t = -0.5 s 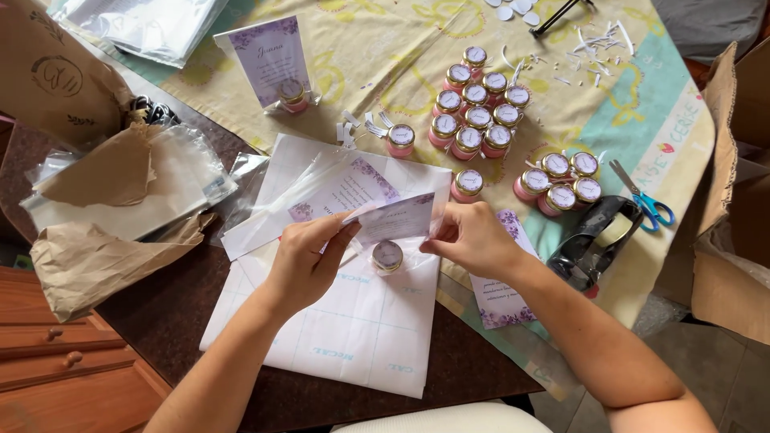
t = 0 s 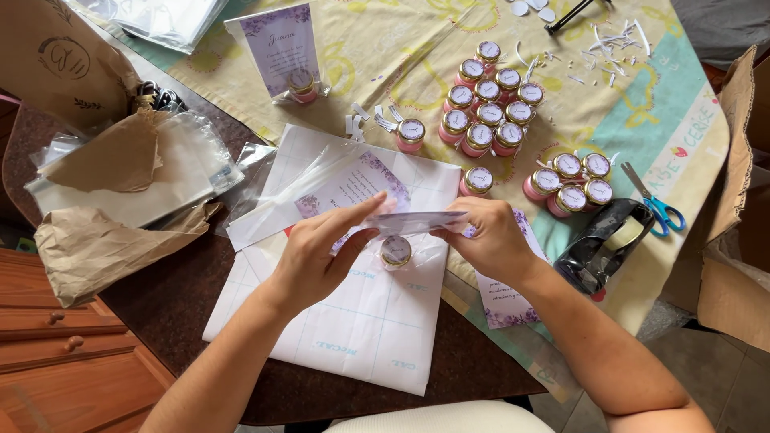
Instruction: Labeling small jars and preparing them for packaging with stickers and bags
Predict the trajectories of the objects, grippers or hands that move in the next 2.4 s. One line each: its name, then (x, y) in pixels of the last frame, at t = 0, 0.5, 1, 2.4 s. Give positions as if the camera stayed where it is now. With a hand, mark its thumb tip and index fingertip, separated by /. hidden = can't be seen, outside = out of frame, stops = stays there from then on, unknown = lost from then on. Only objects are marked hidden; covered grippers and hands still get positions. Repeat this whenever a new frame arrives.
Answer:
left hand: (370, 229)/(382, 199) (367, 228)/(391, 230) (374, 224)/(392, 232) (364, 240)/(384, 230)
right hand: (429, 228)/(436, 232) (454, 212)/(442, 211) (466, 193)/(444, 207) (449, 190)/(440, 201)

